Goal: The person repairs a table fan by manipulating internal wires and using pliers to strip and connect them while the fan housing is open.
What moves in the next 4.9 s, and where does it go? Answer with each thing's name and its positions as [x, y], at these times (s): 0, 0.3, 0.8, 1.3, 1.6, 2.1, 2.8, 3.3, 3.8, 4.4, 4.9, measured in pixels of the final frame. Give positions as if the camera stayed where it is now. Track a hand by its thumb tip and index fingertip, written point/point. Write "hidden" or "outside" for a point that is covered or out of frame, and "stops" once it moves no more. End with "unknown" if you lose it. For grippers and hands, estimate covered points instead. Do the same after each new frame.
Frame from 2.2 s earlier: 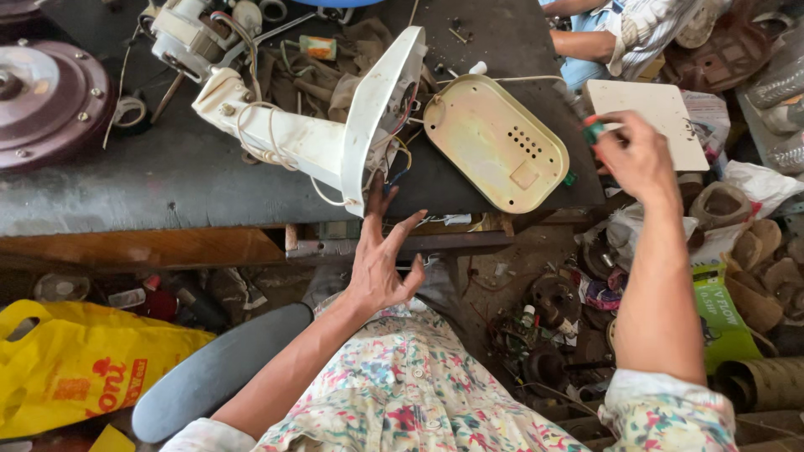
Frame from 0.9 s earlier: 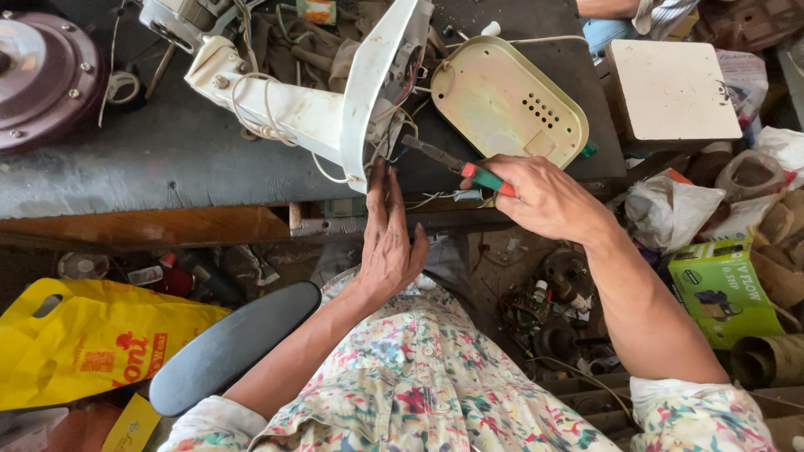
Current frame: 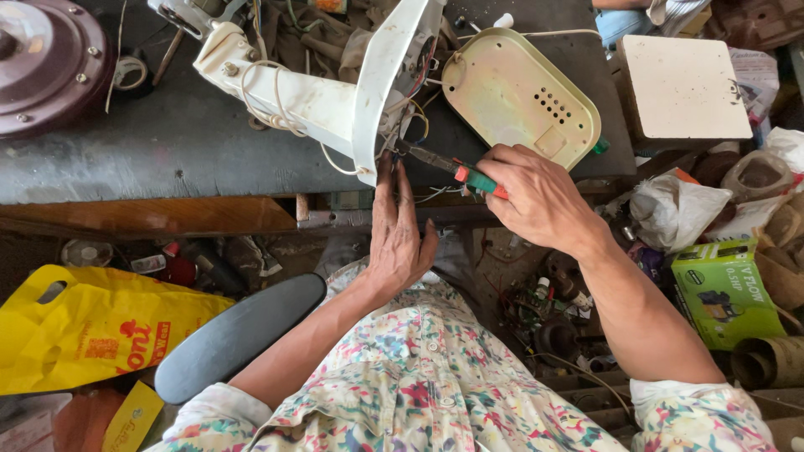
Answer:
red and green handled pliers: [457, 171] [451, 169] [442, 167] [446, 169] [445, 168] [455, 185] [458, 191] [449, 177] [444, 175] [433, 170] [441, 179]
right hand: [492, 194]/[484, 172] [479, 193]/[479, 174] [468, 187]/[462, 164] [464, 197]/[456, 185] [460, 194]/[453, 184] [465, 213]/[463, 193] [476, 229]/[467, 189] [479, 213]/[465, 198] [476, 210]/[460, 190] [459, 198]/[453, 176] [463, 215]/[452, 208]

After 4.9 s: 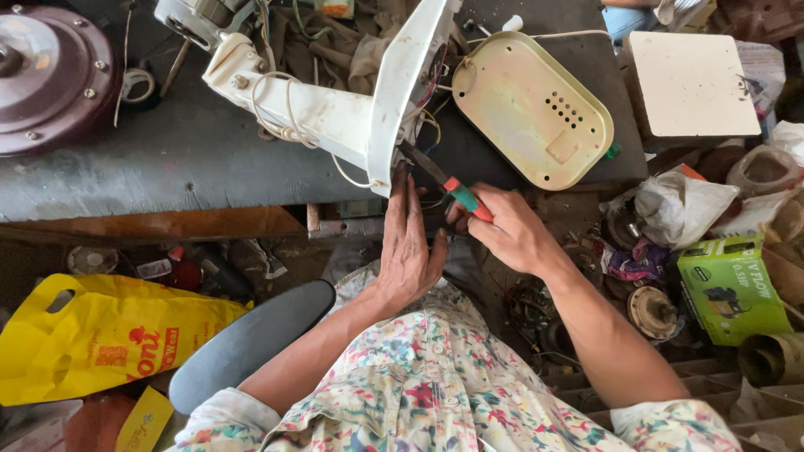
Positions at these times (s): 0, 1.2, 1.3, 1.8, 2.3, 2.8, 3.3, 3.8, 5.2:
red and green handled pliers: [450, 185] [453, 178] [455, 179] [453, 179] [458, 186] [455, 184] [452, 182] [467, 170] [496, 161]
left hand: [437, 230]/[409, 178] [426, 230]/[430, 197] [427, 231]/[429, 197] [430, 233]/[430, 197] [430, 234]/[432, 203] [429, 234]/[431, 204] [429, 235]/[430, 206] [429, 234]/[429, 201] [431, 241]/[446, 218]
right hand: [472, 221]/[460, 213] [478, 220]/[459, 212] [480, 219]/[461, 212] [479, 225]/[460, 226] [486, 224]/[465, 209] [484, 220]/[469, 207] [478, 216]/[470, 205] [499, 204]/[490, 211] [468, 190]/[484, 151]

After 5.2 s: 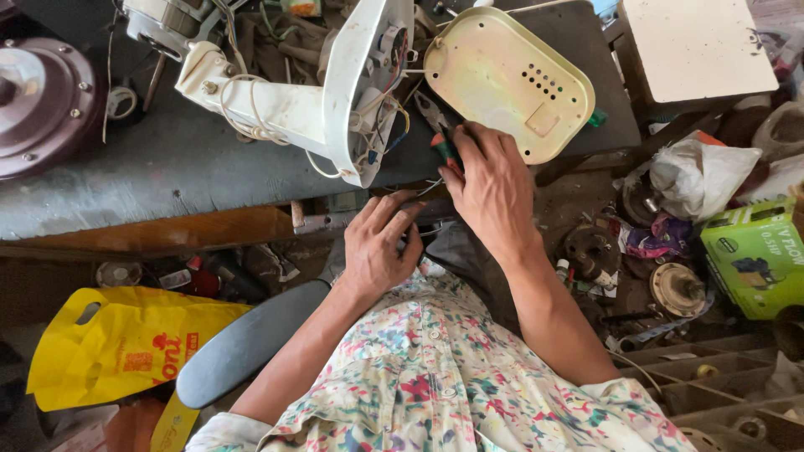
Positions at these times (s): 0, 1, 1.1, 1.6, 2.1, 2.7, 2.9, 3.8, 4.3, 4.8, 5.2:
thin yellow wire: [404, 116] [414, 93] [414, 93] [403, 101] [415, 95] [419, 99] [415, 102] [422, 112] stops
left hand: [411, 226]/[421, 201] [428, 200]/[432, 157] [431, 193]/[430, 142] [413, 148]/[414, 88] [401, 176]/[412, 108] [414, 245]/[446, 187] [367, 227]/[374, 190] [225, 57]/[224, 26] [231, 180]/[227, 151] [253, 188]/[248, 157] [248, 179]/[248, 153]
right hand: [444, 172]/[455, 130] [422, 105]/[417, 95] [425, 102]/[418, 95] [419, 108]/[415, 110] [416, 77]/[413, 77] [423, 106]/[419, 95] [428, 111]/[421, 100] [480, 198]/[474, 187] [449, 236]/[446, 222] [415, 268]/[415, 256] [420, 282]/[418, 271]

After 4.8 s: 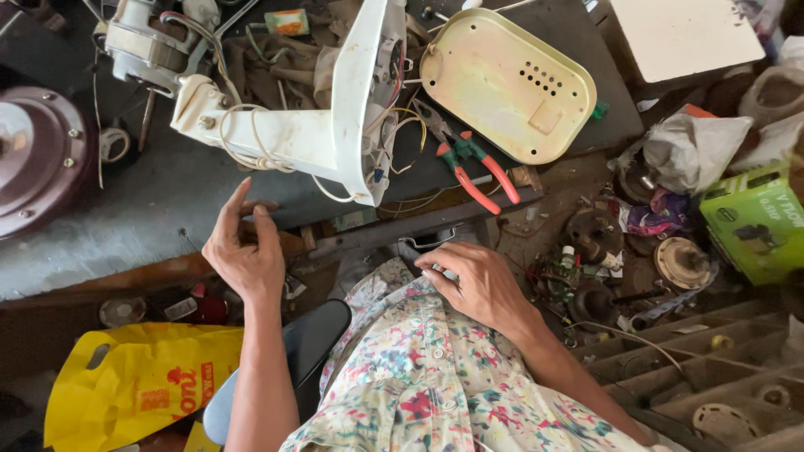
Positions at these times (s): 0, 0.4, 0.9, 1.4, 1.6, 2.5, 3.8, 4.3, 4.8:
thin yellow wire: [421, 123] [421, 123] [421, 123] [421, 123] [421, 123] hidden [391, 143] [406, 114] [417, 124]
left hand: [256, 210]/[247, 180] [250, 202]/[246, 176] [248, 202]/[246, 178] [246, 204]/[246, 179] [246, 207]/[246, 181] [242, 210]/[239, 183] [249, 207]/[247, 185] [307, 163]/[288, 121] [415, 104]/[423, 69]
right hand: [425, 272]/[424, 261] [432, 286]/[428, 275] [421, 266]/[418, 252] [425, 263]/[420, 252] [427, 259]/[422, 248] [390, 134]/[384, 125] [392, 136]/[387, 124] [413, 111]/[407, 95] [438, 99]/[447, 88]

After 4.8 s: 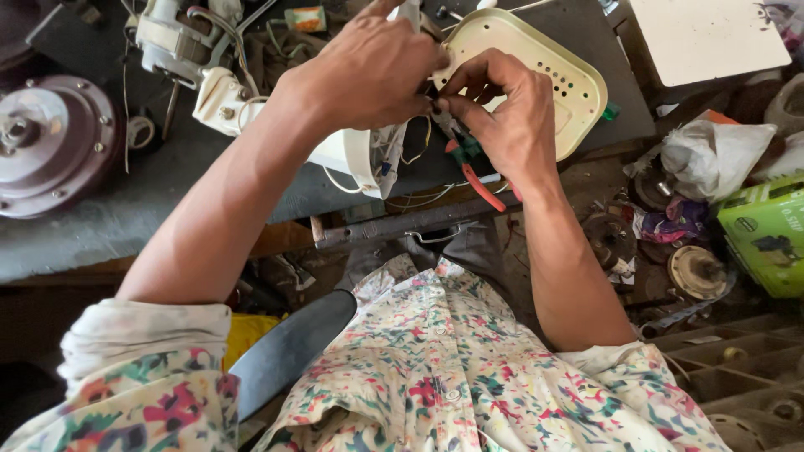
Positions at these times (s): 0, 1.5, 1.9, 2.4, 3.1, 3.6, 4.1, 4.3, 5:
red and green handled pliers: [465, 152] [487, 146] [482, 162] [475, 152] [508, 144] [469, 143] [456, 130] [456, 131] [474, 113]
left hand: [425, 103]/[435, 69] [423, 116]/[425, 106] [425, 115]/[425, 107] [423, 108]/[425, 98] [420, 107]/[423, 91] [422, 109]/[426, 100] stops
right hand: [448, 99]/[458, 88] [484, 179]/[483, 167] [480, 209]/[466, 164] [474, 200]/[464, 167] [499, 200]/[503, 158] [478, 190]/[459, 160] [471, 178]/[468, 145] [473, 177]/[464, 157] [498, 150]/[472, 145]

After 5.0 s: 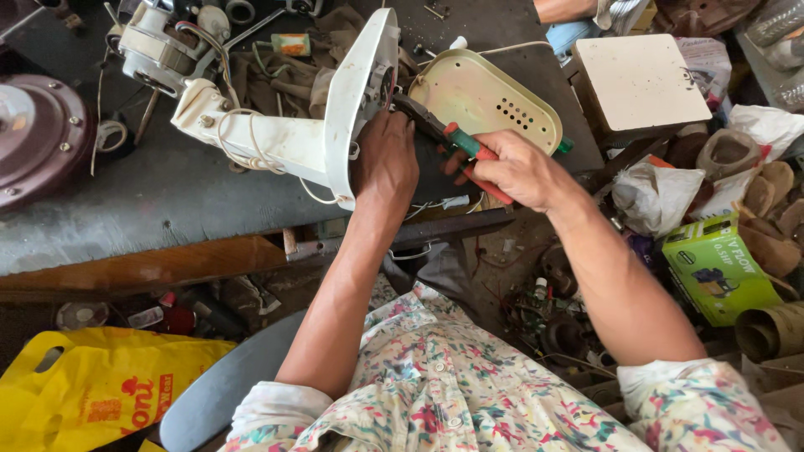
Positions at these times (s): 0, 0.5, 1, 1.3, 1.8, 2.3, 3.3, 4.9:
red and green handled pliers: [451, 136] [437, 131] [443, 130] [448, 114] [451, 107] [515, 4] [492, 10] [492, 10]
left hand: [409, 124]/[408, 126] [394, 119]/[397, 117] [398, 122]/[401, 118] [402, 121]/[405, 112] [403, 121]/[406, 113] [405, 127]/[406, 116] [334, 323]/[331, 295] [275, 274]/[263, 259]
right hand: [473, 170]/[449, 166] [463, 167]/[450, 130] [469, 159]/[459, 152] [487, 138]/[469, 141] [490, 124]/[466, 138] [526, 24]/[505, 7] [597, 115]/[601, 96] [514, 388]/[522, 371]

